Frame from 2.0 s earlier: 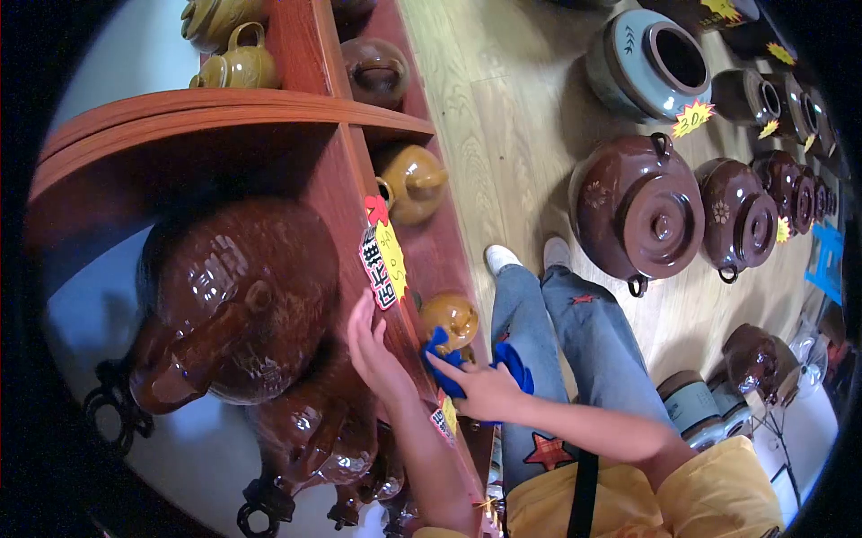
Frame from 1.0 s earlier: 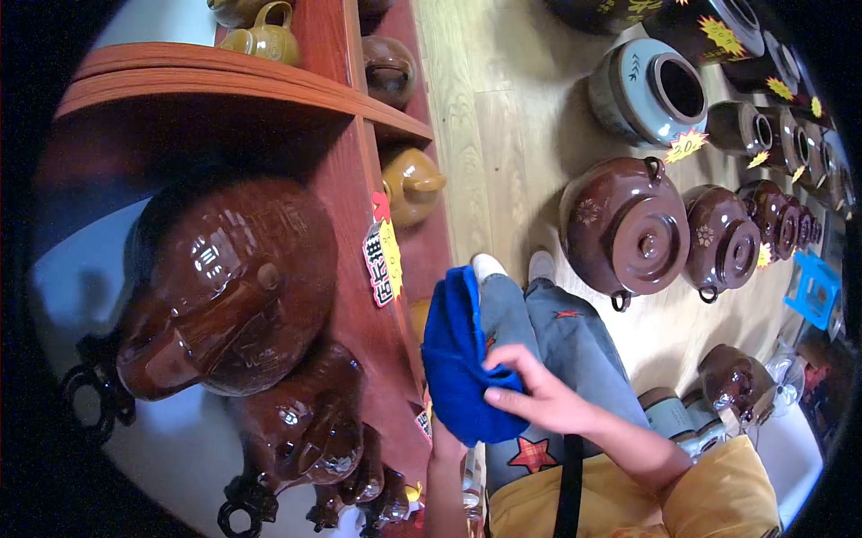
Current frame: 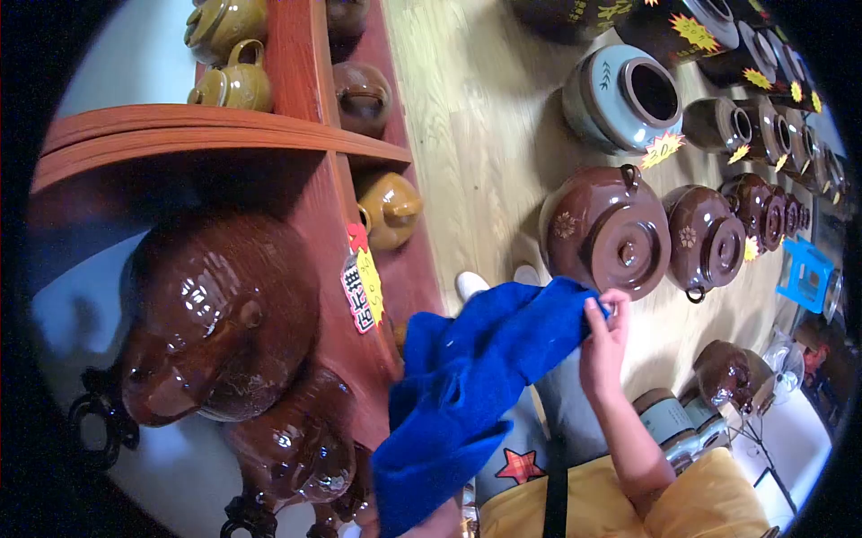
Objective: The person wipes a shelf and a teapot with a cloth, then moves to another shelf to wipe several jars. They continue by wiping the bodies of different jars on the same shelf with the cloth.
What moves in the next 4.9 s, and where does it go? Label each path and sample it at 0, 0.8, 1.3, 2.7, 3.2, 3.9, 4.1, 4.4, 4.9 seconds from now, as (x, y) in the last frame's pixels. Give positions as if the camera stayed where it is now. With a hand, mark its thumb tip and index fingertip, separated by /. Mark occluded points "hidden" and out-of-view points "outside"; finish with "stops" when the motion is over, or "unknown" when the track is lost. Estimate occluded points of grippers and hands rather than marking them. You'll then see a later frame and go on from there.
blue cloth: (465, 377) (514, 387) (470, 359) (326, 286) (322, 290) (333, 279) (350, 280) (334, 305) (370, 385)
left hand: (587, 436)/(565, 405) (455, 467)/(451, 378) (470, 462)/(444, 422) (344, 314)/(313, 293) (345, 339)/(317, 319) (342, 297)/(311, 280) (360, 322)/(328, 299) (349, 353)/(321, 334) (386, 420)/(359, 405)
right hand: (588, 303)/(599, 299) (525, 455)/(488, 404) (488, 306)/(486, 301) (310, 219)/(292, 195) (316, 226)/(310, 195) (325, 206)/(317, 186) (345, 208)/(333, 176) (322, 238)/(305, 206) (341, 319)/(341, 298)

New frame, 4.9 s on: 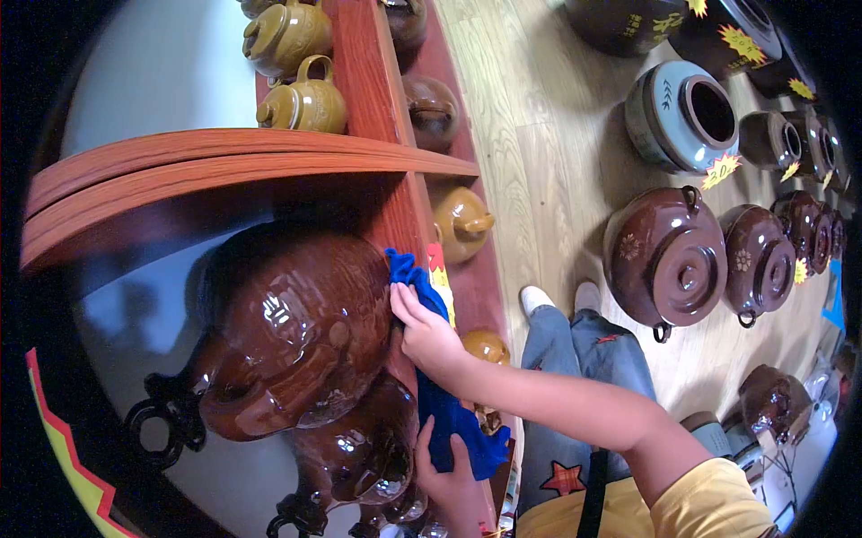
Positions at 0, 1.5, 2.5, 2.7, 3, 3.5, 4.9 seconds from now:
blue cloth: (442, 401) (441, 367) (462, 393) (471, 405) (462, 391) (457, 389) (474, 402)
left hand: (455, 435)/(431, 419) (465, 448)/(449, 430) (450, 450)/(467, 430) (464, 459)/(479, 440) (450, 456)/(463, 437) (465, 451)/(480, 432) (458, 456)/(469, 442)
right hand: (417, 335)/(417, 315) (448, 369)/(460, 351) (428, 410)/(424, 385) (435, 422)/(432, 401) (415, 385)/(413, 354) (402, 392)/(391, 377) (430, 400)/(415, 375)

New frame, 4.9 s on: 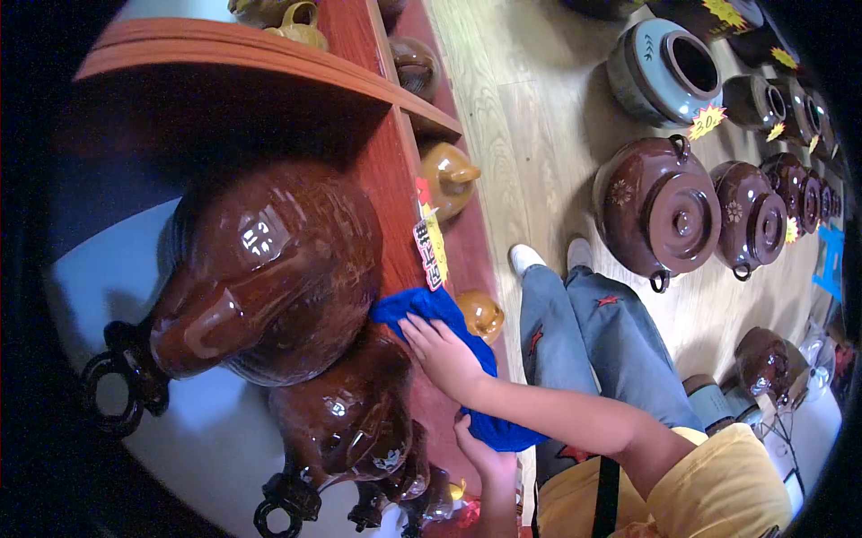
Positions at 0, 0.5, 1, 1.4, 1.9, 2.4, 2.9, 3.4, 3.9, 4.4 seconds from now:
blue cloth: (474, 352) (482, 333) (507, 378) (488, 410) (532, 415) (504, 405) (501, 390) (524, 392) (480, 341) (488, 307)
left hand: (461, 415)/(471, 400) (479, 427)/(483, 410) (483, 458)/(491, 440) (468, 435)/(477, 409) (512, 436)/(522, 411) (487, 432)/(491, 410) (506, 424)/(488, 407) (505, 400)/(514, 382) (512, 383)/(464, 362) (473, 341)/(486, 321)
right hand: (425, 354)/(408, 327) (444, 367)/(420, 343) (463, 402)/(440, 381) (419, 358)/(394, 335) (473, 388)/(444, 353) (450, 356)/(462, 314) (443, 330)/(458, 292) (488, 342)/(471, 309) (430, 249)/(442, 227) (445, 194)/(425, 187)

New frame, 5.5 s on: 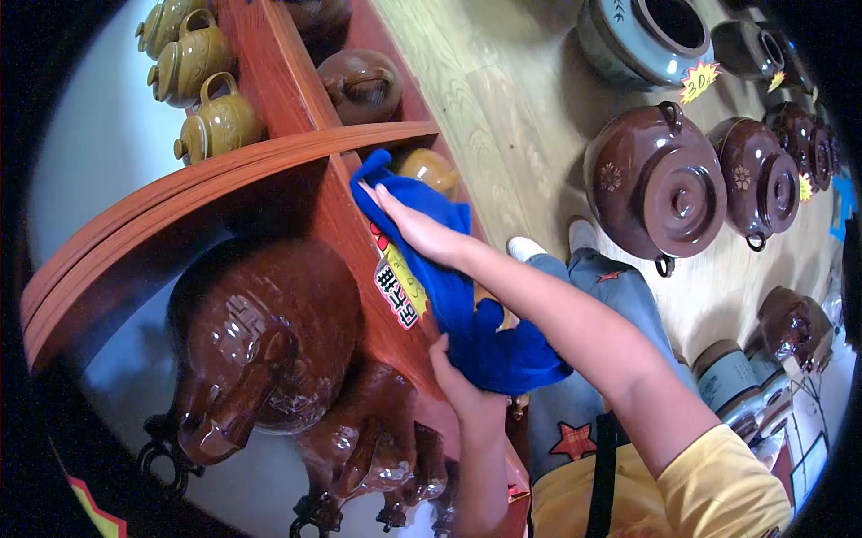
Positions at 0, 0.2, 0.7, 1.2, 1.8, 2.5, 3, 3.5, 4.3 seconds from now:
blue cloth: (454, 304) (436, 299) (461, 298) (439, 296) (463, 280) (572, 389) (613, 500) outside outside
left hand: (444, 336)/(465, 315) (417, 333)/(437, 307) (456, 337)/(474, 314) (432, 341)/(435, 306) (461, 331)/(480, 300) (603, 442)/(581, 418) outside outside outside
right hand: (377, 187)/(361, 183) (359, 196)/(355, 177) (398, 177)/(380, 166) (344, 253)/(321, 235) (363, 222)/(346, 215) (588, 322)/(584, 306) (733, 403)/(740, 385) outside outside

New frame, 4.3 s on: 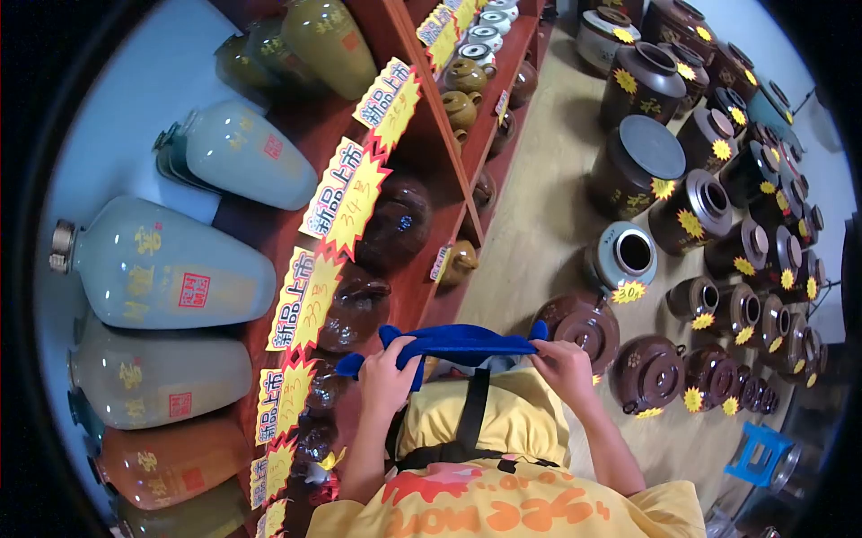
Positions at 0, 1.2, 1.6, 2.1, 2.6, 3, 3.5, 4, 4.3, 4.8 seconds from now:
blue cloth: (455, 342) (482, 321) (505, 296) (493, 267) (407, 192) (408, 198) (430, 212) (408, 204) (408, 205) (397, 194)
left hand: (419, 355)/(411, 340) (492, 342)/(490, 321) (478, 327)/(474, 307) (434, 290)/(429, 269) (358, 224)/(358, 227) (374, 217)/(366, 218) (386, 228)/(380, 231) (385, 227)/(357, 221) (386, 228)/(366, 219) (361, 207)/(361, 208)
right hand: (533, 357)/(535, 345) (503, 319)/(489, 329) (529, 298)/(535, 288) (491, 280)/(502, 259) (382, 199)/(381, 195) (389, 203)/(389, 193) (422, 201)/(425, 186) (362, 206)/(365, 204) (365, 205)/(369, 202) (394, 192)/(402, 200)

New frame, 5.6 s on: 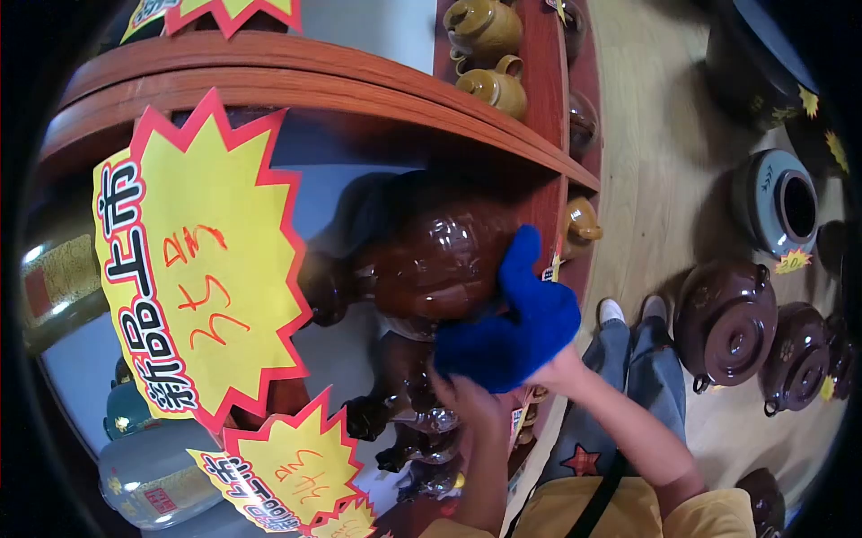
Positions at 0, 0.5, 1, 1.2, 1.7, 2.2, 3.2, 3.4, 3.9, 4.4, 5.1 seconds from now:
blue cloth: (515, 330) (458, 293) (481, 289) (486, 290) (489, 288) (525, 307) (522, 336) (493, 352) (457, 346) (446, 392) (448, 336)
left hand: (453, 355)/(444, 340) (444, 333)/(415, 325) (478, 331)/(452, 318) (491, 331)/(473, 318) (491, 331)/(469, 323) (503, 350)/(490, 336) (486, 373)/(488, 362) (471, 407)/(474, 392) (479, 425)/(468, 392) (443, 427)/(427, 395) (453, 421)/(446, 395)
right hand: (498, 369)/(502, 311) (398, 249)/(433, 250) (436, 270)/(482, 261) (419, 263)/(461, 251) (430, 263)/(461, 251) (521, 298)/(511, 282) (509, 352)/(496, 324) (478, 389)/(464, 355) (432, 360)/(427, 338) (415, 345)/(430, 330) (416, 357)/(406, 327)

